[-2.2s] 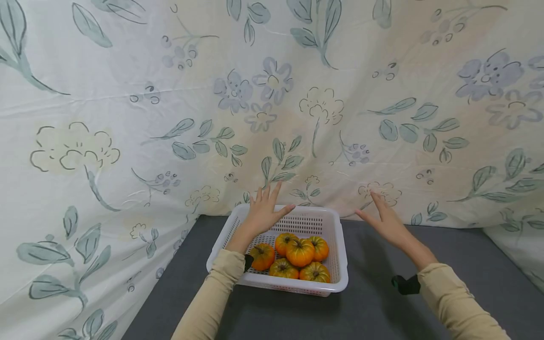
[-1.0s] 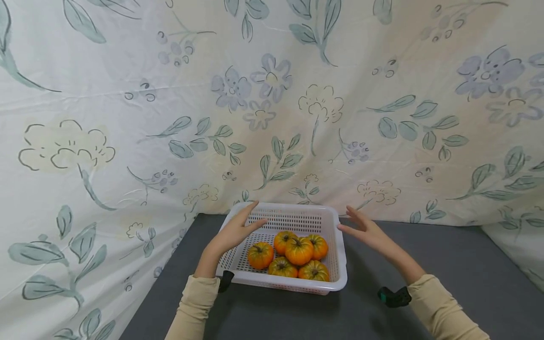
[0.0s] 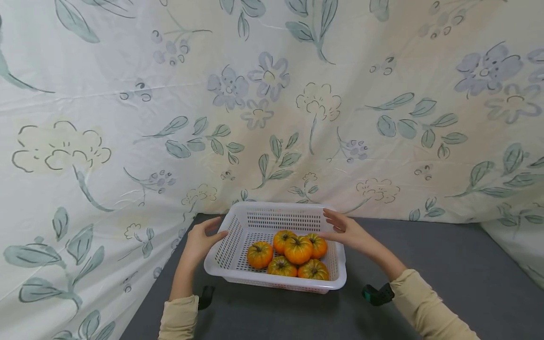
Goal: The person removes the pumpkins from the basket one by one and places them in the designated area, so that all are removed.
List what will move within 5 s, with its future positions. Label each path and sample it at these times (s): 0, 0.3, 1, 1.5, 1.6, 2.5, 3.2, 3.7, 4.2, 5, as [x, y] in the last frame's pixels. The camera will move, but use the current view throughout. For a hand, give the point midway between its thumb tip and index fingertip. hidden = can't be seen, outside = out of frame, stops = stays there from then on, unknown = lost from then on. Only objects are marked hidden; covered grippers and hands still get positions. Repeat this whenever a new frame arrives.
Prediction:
left hand: [224, 226] [216, 232] [212, 242] stops
right hand: [324, 222] [319, 223] [308, 227] [303, 229] [303, 230] [301, 237] [299, 242] [299, 245] stops

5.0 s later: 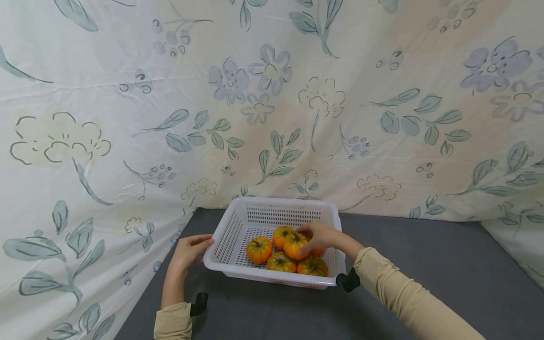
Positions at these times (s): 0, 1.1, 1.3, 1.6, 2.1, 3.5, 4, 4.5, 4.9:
small orange pumpkin: [298, 246] [301, 237] [303, 234] [306, 229] [315, 221] [345, 212] [353, 216] [357, 224] [358, 232]
right hand: [299, 243] [303, 234] [305, 230] [308, 226] [319, 219] [349, 210] [357, 214] [361, 223] [363, 231]

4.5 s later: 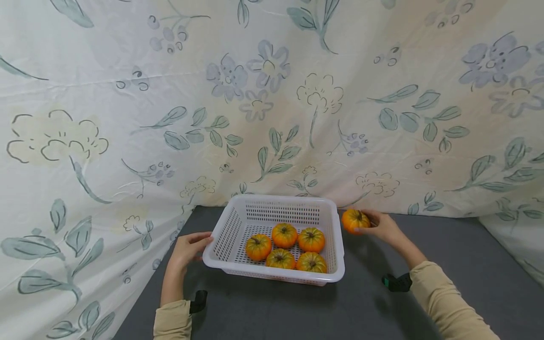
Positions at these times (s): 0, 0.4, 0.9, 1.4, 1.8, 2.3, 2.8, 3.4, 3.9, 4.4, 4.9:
small orange pumpkin: [355, 221] [357, 229] [359, 232] stops
right hand: [359, 219] [362, 228] [364, 232] unknown

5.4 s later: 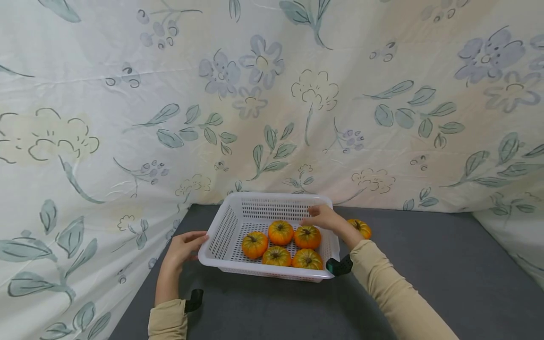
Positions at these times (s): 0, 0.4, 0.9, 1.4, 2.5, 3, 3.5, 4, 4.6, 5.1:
small orange pumpkin: [308, 238] [308, 238] [307, 238] [305, 239] [301, 240] [299, 240] stops
right hand: [306, 217] [305, 228] [300, 230] [302, 234] stops

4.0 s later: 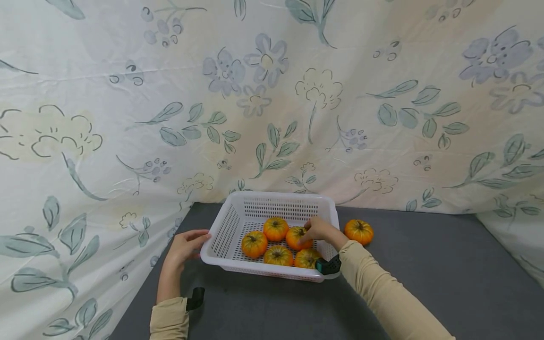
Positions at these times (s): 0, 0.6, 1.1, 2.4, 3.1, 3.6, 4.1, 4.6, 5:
small orange pumpkin: [299, 239] [298, 239] [298, 238] [298, 224] [306, 219] [318, 211] [335, 209] [352, 207] [364, 209]
right hand: [303, 236] [303, 237] [302, 236] [302, 222] [311, 216] [322, 209] unknown

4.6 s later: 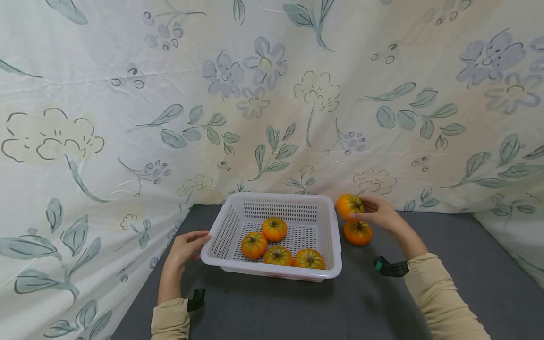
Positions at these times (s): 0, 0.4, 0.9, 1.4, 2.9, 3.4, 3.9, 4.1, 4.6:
small orange pumpkin: [350, 208] [362, 209] [376, 218] [383, 226] [385, 232] stops
right hand: [357, 206] [368, 208] [383, 216] [392, 225] [396, 228] [391, 220] [375, 211] [371, 210] [358, 206]

